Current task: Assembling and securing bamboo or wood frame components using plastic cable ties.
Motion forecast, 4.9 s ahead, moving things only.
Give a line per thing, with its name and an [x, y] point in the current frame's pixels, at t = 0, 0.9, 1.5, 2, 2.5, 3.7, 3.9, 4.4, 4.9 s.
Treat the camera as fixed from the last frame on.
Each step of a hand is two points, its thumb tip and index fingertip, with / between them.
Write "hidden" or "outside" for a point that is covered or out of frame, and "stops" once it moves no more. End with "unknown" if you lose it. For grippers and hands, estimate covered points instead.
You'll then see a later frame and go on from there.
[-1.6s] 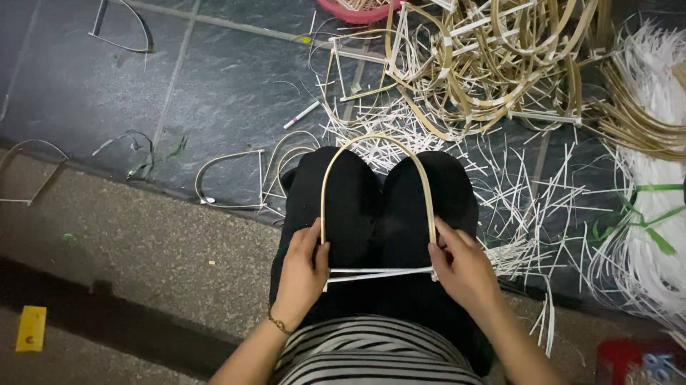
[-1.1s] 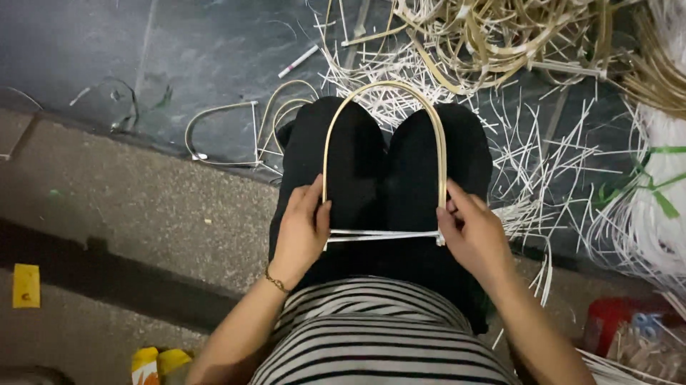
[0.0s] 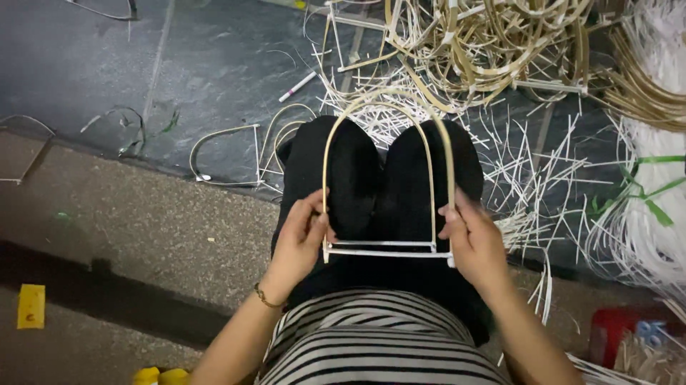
pair of U-shaped bamboo frames with white crossbars: [387, 176] [384, 179] [384, 172] [382, 171] [384, 174] [396, 154] [398, 162] stops
left hand: [325, 215]/[328, 191] [324, 215]/[326, 189] [324, 213]/[324, 186] [322, 213]/[323, 187] [323, 213]/[323, 188] [327, 175]/[330, 155] [338, 170]/[339, 150] [334, 178]/[340, 159] [340, 160]/[344, 147]
right hand: [450, 214]/[453, 186] [439, 210]/[442, 187] [441, 206]/[441, 180] [435, 206]/[446, 177] [440, 210]/[449, 188] [454, 200]/[458, 180] [444, 192]/[448, 175] [440, 195]/[441, 180] [440, 188]/[440, 181]

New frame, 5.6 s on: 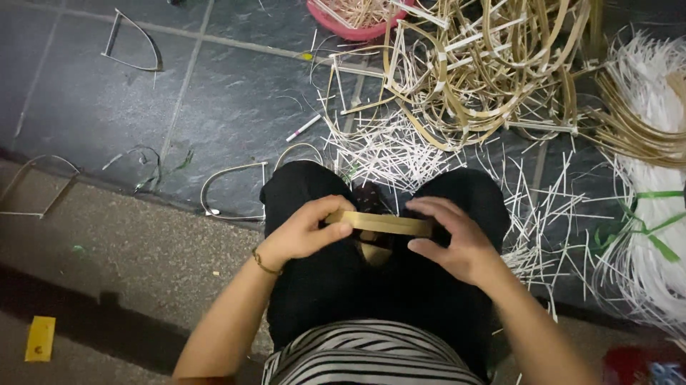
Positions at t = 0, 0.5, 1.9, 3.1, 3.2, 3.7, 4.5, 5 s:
pair of U-shaped bamboo frames with white crossbars: [379, 224] [381, 225] [380, 212] [359, 192] [348, 175] [360, 185] [393, 211] [391, 216]
white plastic tie strip: hidden hidden hidden hidden hidden outside [479, 145] [398, 181]
left hand: [352, 232]/[352, 219] [362, 223]/[357, 231] [367, 221]/[371, 196] [316, 195]/[315, 186] [310, 179]/[310, 172] unknown
right hand: [410, 244]/[408, 206] [396, 234]/[394, 230] [388, 224]/[386, 191] [517, 265]/[531, 250] [597, 361]/[594, 355] outside [457, 152]/[453, 145] [391, 196]/[377, 187]

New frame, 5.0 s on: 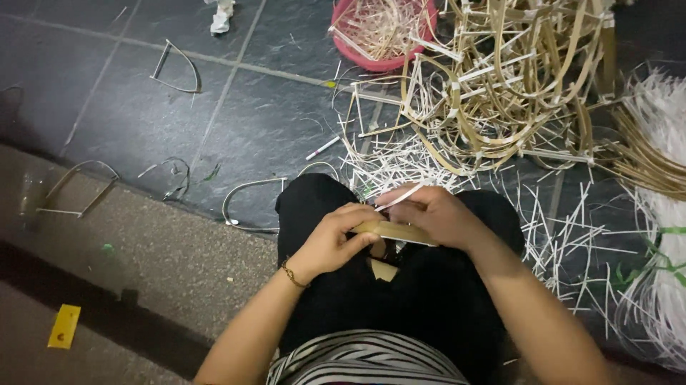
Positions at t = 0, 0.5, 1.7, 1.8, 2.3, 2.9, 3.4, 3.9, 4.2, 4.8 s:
white plastic tie strip: [399, 198] [411, 303] [393, 230] [391, 228] [389, 274] [378, 224] [377, 255] [435, 226] [429, 185] [443, 240]
left hand: [376, 238]/[379, 219] [370, 233]/[368, 208] [383, 246]/[385, 219] [381, 243]/[389, 219] [379, 241]/[383, 230] [379, 253]/[385, 223] [376, 244]/[381, 231] [380, 256]/[385, 232] [374, 250]/[386, 227] [376, 251]/[382, 232]
right hand: [393, 212]/[379, 203] [394, 271]/[392, 265] [391, 211]/[401, 222] [399, 212]/[406, 220] [381, 278]/[381, 270] [390, 200]/[392, 210] [398, 266]/[401, 259] [390, 206]/[398, 213] [432, 179]/[431, 184] [398, 228]/[398, 229]

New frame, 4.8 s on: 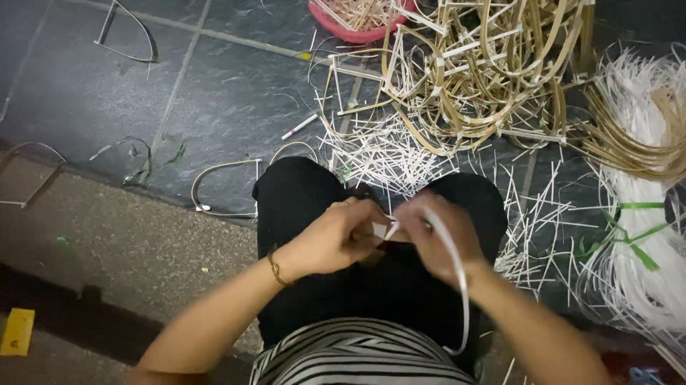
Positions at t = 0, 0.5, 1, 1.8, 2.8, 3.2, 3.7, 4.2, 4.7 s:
white plastic tie strip: [445, 237] [436, 220] [389, 277] [378, 254] [386, 231] [364, 276] [466, 186] [376, 251] [414, 269]
left hand: [376, 248]/[383, 227] [377, 246]/[390, 224] [380, 243]/[386, 225] [379, 243]/[387, 224] [366, 248]/[373, 228] [374, 233]/[377, 220] [376, 247]/[382, 227] [381, 243]/[388, 223] [384, 252]/[391, 229]
right hand: [399, 224]/[398, 224] [423, 171]/[423, 174] [397, 272]/[391, 267] [401, 259]/[390, 257] [358, 206]/[363, 207] [377, 263]/[366, 260] [417, 201]/[410, 210] [417, 232]/[415, 231] [405, 237]/[405, 232]

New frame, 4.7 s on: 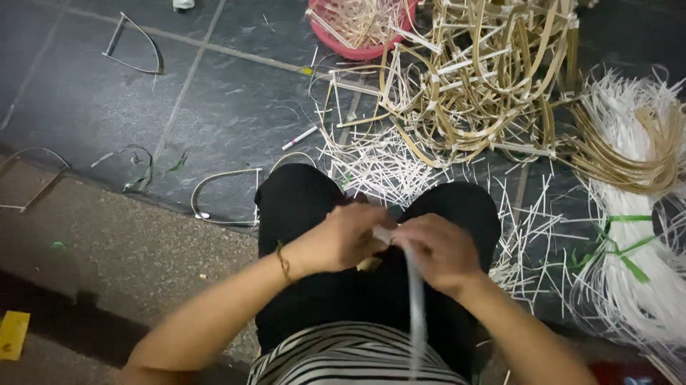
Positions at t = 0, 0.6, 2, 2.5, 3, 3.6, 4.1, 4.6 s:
white plastic tie strip: [412, 267] [416, 225] [406, 215] [418, 215] [413, 225] [408, 211] [381, 214] [375, 280]
left hand: [383, 251]/[390, 229] [391, 251]/[379, 222] [395, 251]/[379, 221] [395, 250]/[384, 230] [396, 253]/[379, 224] [396, 248]/[379, 220] [393, 227]/[373, 210] [383, 222]/[381, 207]
right hand: [403, 236]/[403, 232] [400, 227]/[393, 212] [390, 225]/[389, 212] [400, 224]/[398, 213] [393, 230]/[393, 219] [392, 225]/[391, 215] [393, 258]/[389, 253] [387, 260]/[383, 255]

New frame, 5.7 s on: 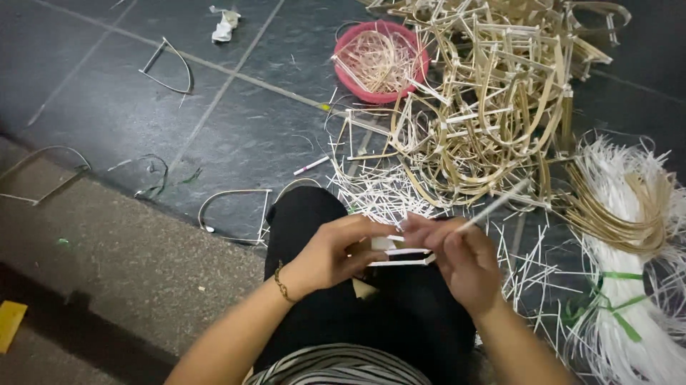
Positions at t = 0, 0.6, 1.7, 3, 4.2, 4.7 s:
pair of U-shaped bamboo frames with white crossbars: [388, 248] [377, 228] [444, 251] [443, 236] [467, 278] [435, 234]
white plastic tie strip: [466, 225] [359, 172] [364, 216] [387, 234] [395, 235] [408, 234]
left hand: [385, 266]/[394, 235] [335, 183]/[343, 164] [363, 219]/[364, 216] [378, 231]/[382, 230] [386, 234]/[385, 233] [374, 227]/[377, 223]
right hand: [448, 237]/[431, 249] [478, 233]/[477, 217] [418, 243]/[411, 249] [388, 245]/[383, 231] [397, 237]/[390, 220] [423, 255]/[431, 250]

